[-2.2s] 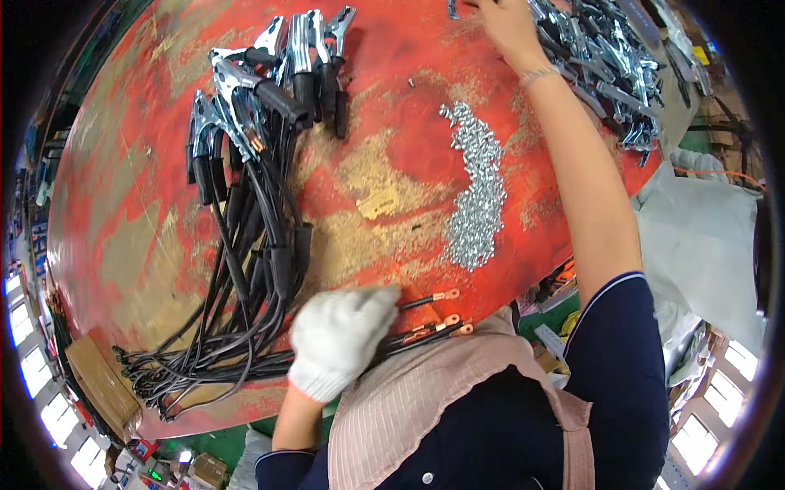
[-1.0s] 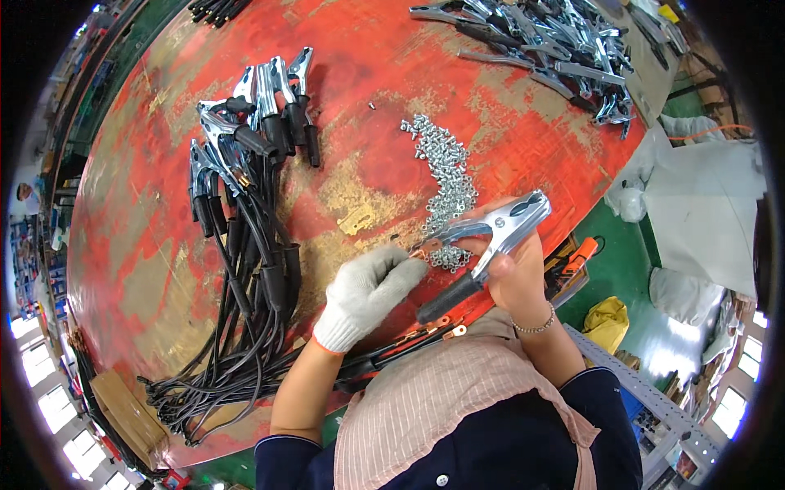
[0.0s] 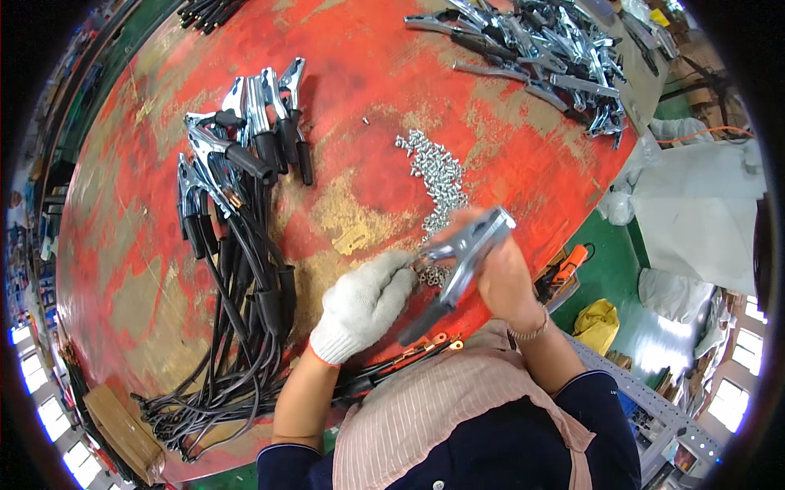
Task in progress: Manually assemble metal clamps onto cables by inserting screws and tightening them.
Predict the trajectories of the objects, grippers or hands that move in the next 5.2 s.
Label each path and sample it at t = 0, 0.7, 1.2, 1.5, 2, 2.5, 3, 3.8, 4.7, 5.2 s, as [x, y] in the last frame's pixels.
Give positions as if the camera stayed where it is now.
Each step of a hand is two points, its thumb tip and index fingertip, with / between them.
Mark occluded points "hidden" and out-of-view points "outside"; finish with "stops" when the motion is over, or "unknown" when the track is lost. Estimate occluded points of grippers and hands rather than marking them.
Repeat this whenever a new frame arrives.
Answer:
metal clamp with black grip: [464, 257] [423, 215] [426, 228] [422, 227] [460, 253] [390, 216] [347, 211] [381, 211] [412, 211] [416, 213]
black cable with copper lug: [405, 268] hidden hidden hidden [394, 280] hidden hidden hidden [371, 260] [371, 260]
left hand: [405, 275]/[410, 260] [389, 254]/[396, 249] [389, 262]/[400, 257] [384, 265]/[387, 256] [399, 286]/[407, 272] [370, 258]/[373, 232] [349, 253]/[363, 231] [363, 252]/[371, 230] [380, 262]/[383, 235] [382, 263]/[384, 235]
right hand: [460, 255]/[459, 216] [442, 195]/[444, 197] [434, 206]/[425, 196] [421, 229]/[408, 220] [429, 260]/[424, 244] [453, 219]/[451, 208] [435, 229]/[443, 222] [433, 232]/[438, 222] [417, 241]/[416, 230] [395, 249]/[391, 239]

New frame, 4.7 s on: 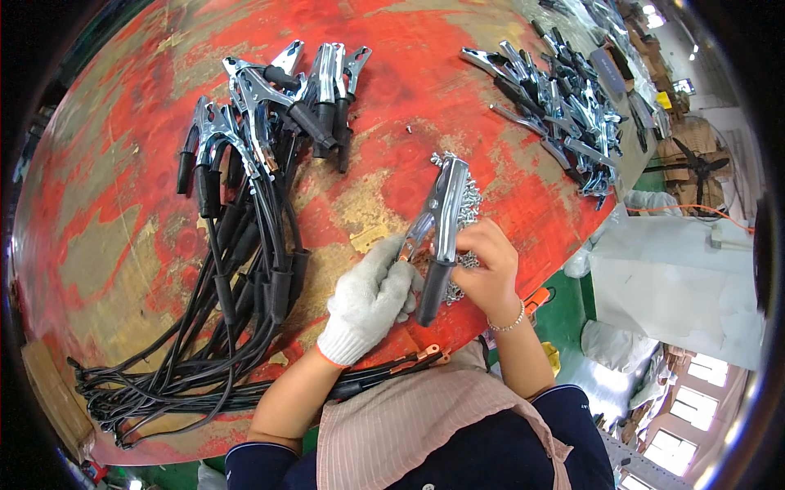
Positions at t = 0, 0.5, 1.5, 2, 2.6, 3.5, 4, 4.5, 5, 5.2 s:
metal clamp with black grip: [443, 225] [447, 227] [449, 231] [449, 230] [394, 215] [400, 159] stops
metal clamp with black grip: hidden hidden hidden hidden hidden hidden [574, 212] [507, 260] [507, 271] [504, 278]
black cable with copper lug: hidden hidden hidden hidden hidden hidden [396, 359] [392, 276] [406, 280] [406, 283]
left hand: [403, 267]/[404, 241] [406, 267]/[407, 242] [410, 272]/[407, 245] [403, 272]/[403, 244] [356, 252]/[355, 226] [370, 310]/[371, 285] [377, 368]/[366, 356] [378, 292]/[377, 276] [426, 285]/[416, 282] [428, 286]/[416, 285]
right hand: [435, 254]/[441, 243] [419, 257]/[422, 246] [428, 275]/[426, 256] [427, 279]/[425, 257] [445, 264]/[450, 256] [589, 123]/[605, 109] [573, 246]/[564, 228] [544, 268]/[522, 242] [532, 263]/[513, 244] [532, 271]/[509, 249]

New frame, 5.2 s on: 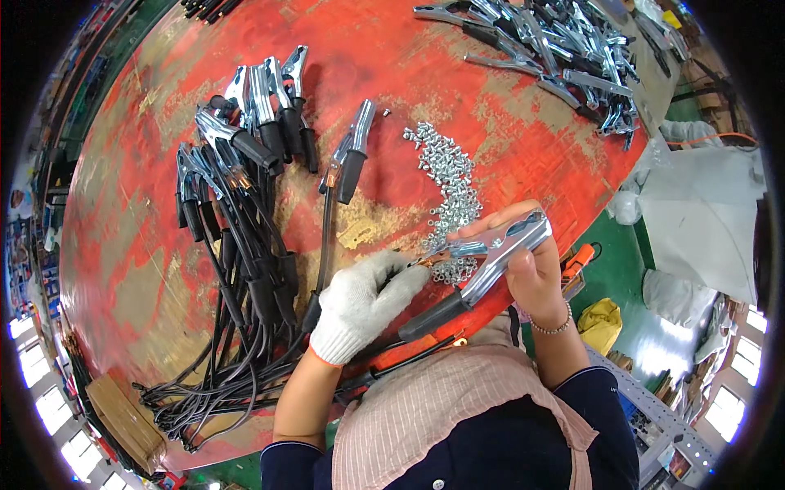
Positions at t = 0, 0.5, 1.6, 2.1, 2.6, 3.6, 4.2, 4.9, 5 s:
metal clamp with black grip: [488, 260] [490, 267] [468, 228] [482, 242] [355, 195] [433, 204] stops
black cable with copper lug: [395, 274] [395, 277] [408, 248] [403, 259] [401, 255] [396, 247] stops
left hand: [416, 275]/[409, 274] [421, 274]/[408, 274] [406, 260]/[410, 244] [414, 265]/[415, 235] [363, 233]/[374, 210] [400, 253]/[398, 224] stops
right hand: [518, 249]/[495, 222] [506, 262]/[496, 227] [439, 224]/[437, 214] [454, 225]/[439, 235] [439, 231]/[446, 223] [414, 239]/[406, 227] stops

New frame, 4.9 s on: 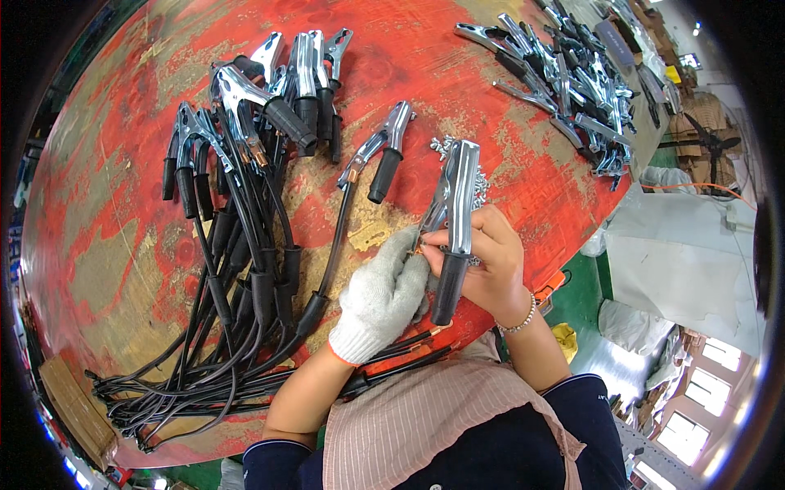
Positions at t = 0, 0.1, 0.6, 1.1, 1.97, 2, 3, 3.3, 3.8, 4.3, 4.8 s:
metal clamp with black grip: [455, 217] [456, 217] [457, 218] [455, 217] [458, 217] [457, 218] [460, 218] [460, 218] [464, 233] [330, 149] [361, 152]
black cable with copper lug: [412, 255] [412, 255] [413, 256] [414, 256] [414, 257] [414, 257] [414, 257] [412, 258] [420, 265] [362, 290] [309, 312]
left hand: [417, 259]/[416, 232] [417, 260]/[416, 231] [419, 261]/[418, 231] [419, 262]/[421, 235] [421, 260]/[421, 233] [421, 261]/[421, 234] [418, 263]/[416, 233] [418, 264]/[417, 233] [417, 268]/[413, 238] [314, 200]/[291, 179] [363, 336]/[352, 315]
right hand: [431, 252]/[433, 236] [432, 251]/[434, 235] [434, 252]/[433, 237] [434, 251]/[433, 240] [433, 253]/[438, 237] [433, 253]/[437, 236] [430, 258]/[432, 239] [440, 269]/[437, 248] [436, 277]/[437, 253] [562, 203]/[567, 186] [607, 181]/[607, 162]

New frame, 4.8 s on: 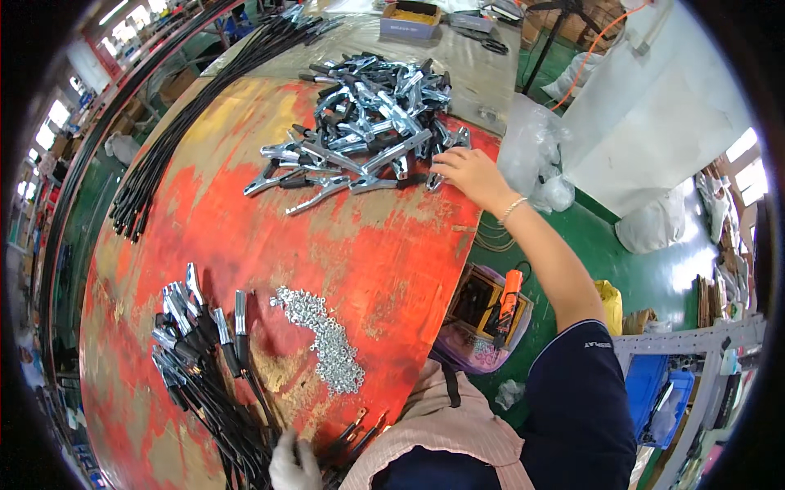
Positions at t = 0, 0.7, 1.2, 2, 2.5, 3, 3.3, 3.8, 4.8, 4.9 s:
metal clamp with black grip: [451, 149] [430, 379] [413, 397] [322, 433] [303, 437] [326, 418] [275, 397] [280, 396] [335, 419] [340, 425]
black cable with copper lug: [334, 446] [345, 431] [304, 470] [323, 429] [322, 428] [327, 472] hidden hidden [331, 428] [334, 431]
left hand: [304, 442]/[292, 432] [341, 439]/[332, 432] [349, 413]/[340, 413] [340, 420]/[337, 416] [341, 418]/[336, 418] [329, 411]/[327, 400] [298, 405]/[307, 396] [300, 407]/[310, 397] [337, 430]/[339, 418] [340, 433]/[342, 422]
right hand: [453, 180]/[435, 165] [468, 307]/[433, 302] [447, 339]/[424, 336] [366, 397]/[367, 356] [357, 419]/[355, 369] [350, 411]/[348, 362] [345, 393]/[339, 388] [345, 317]/[340, 312] [333, 404]/[337, 402] [338, 409]/[343, 409]

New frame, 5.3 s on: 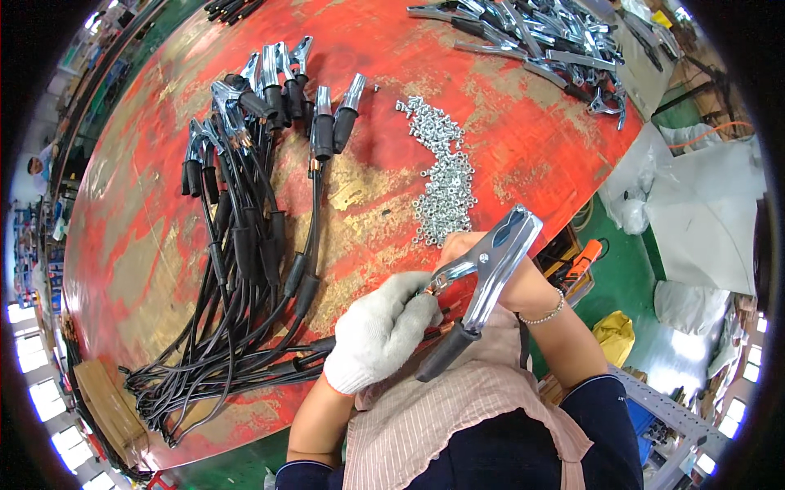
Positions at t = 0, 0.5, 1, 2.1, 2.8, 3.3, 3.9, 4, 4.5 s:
metal clamp with black grip: [487, 274] [363, 226] [385, 230] [423, 227] [386, 232] [417, 223] [377, 234] [339, 220] [271, 142]
black cable with copper lug: [420, 294] hidden hidden hidden hidden [390, 260] hidden hidden hidden
left hand: [427, 301]/[427, 277] [378, 260]/[384, 242] [378, 259]/[383, 238] [392, 266]/[387, 242] [383, 257]/[390, 244] [393, 266]/[386, 241] [366, 269]/[362, 244] [340, 255]/[330, 224] [294, 193]/[267, 172]
right hand: [450, 263]/[445, 274] [451, 261]/[450, 252] [450, 265]/[451, 255] [402, 258]/[398, 242] [400, 255]/[404, 239] [420, 270]/[416, 257] [430, 253]/[431, 244] [466, 236]/[466, 227] [597, 116]/[590, 98]

